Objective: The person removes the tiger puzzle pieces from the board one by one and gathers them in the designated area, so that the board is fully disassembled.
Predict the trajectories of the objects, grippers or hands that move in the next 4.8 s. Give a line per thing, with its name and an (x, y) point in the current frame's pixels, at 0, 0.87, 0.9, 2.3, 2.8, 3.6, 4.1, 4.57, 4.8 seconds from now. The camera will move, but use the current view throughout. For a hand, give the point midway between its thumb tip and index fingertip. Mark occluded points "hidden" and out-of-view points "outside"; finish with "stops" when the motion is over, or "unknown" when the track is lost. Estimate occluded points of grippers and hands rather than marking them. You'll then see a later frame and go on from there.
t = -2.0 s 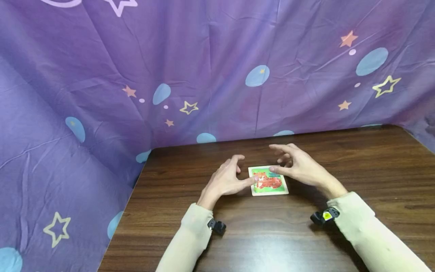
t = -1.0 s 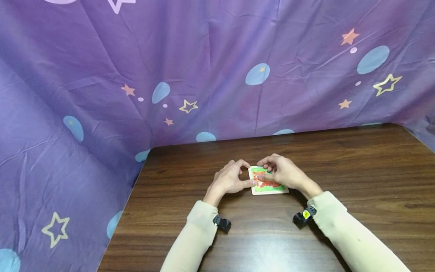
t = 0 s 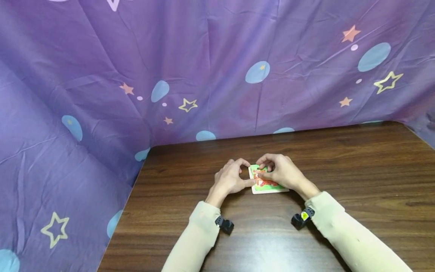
green and orange corner puzzle piece: (256, 168) (257, 169) (257, 169) (290, 151) (320, 142) (338, 155) (333, 163) stops
right hand: (263, 170) (264, 169) (264, 169) (296, 150) (326, 142) (345, 154) (339, 161) stops

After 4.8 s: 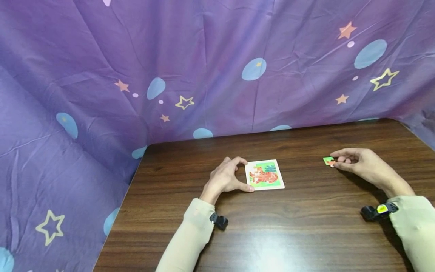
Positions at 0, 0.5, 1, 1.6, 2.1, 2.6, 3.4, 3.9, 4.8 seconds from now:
right hand: (335, 159) (335, 159) (335, 158) (313, 134) (284, 138) (269, 153) (264, 166) (264, 172) (263, 174)

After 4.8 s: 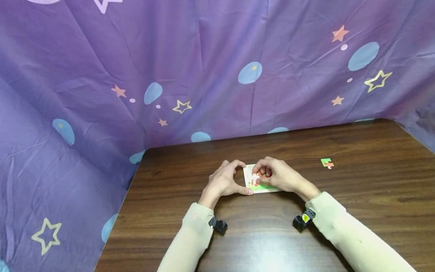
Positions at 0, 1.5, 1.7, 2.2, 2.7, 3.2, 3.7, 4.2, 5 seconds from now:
orange and white edge puzzle piece: (254, 178) (254, 175) (255, 174) (260, 161) (284, 142) (318, 134) (333, 143) (337, 166) (334, 176)
right hand: (262, 177) (261, 176) (261, 175) (267, 162) (290, 143) (324, 134) (339, 142) (343, 166) (339, 173)

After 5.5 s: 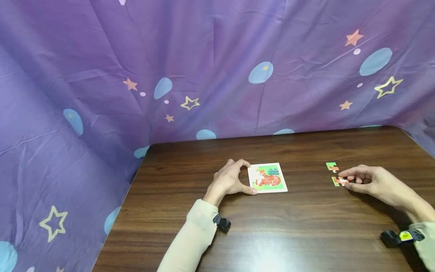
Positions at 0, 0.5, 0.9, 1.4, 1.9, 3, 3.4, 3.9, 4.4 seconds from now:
right hand: (346, 178) (345, 178) (346, 172) (319, 151) (284, 156) (269, 183) stops

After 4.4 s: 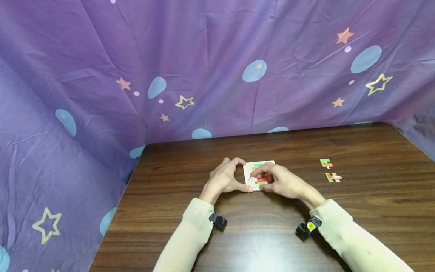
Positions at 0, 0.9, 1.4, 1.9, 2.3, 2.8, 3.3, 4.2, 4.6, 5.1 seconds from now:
green corner puzzle piece with white and red patch: (256, 184) (255, 183) (256, 181) (256, 181) (265, 171) (307, 149) (337, 151) (340, 191) stops
right hand: (261, 181) (260, 182) (262, 181) (263, 180) (271, 170) (313, 149) (343, 150) (344, 187) stops

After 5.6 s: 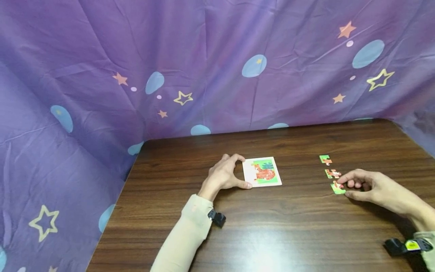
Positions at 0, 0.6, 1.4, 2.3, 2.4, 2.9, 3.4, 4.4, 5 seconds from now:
right hand: (345, 187) (348, 179) (295, 145) (266, 155) (265, 157) (260, 162) (260, 165) stops

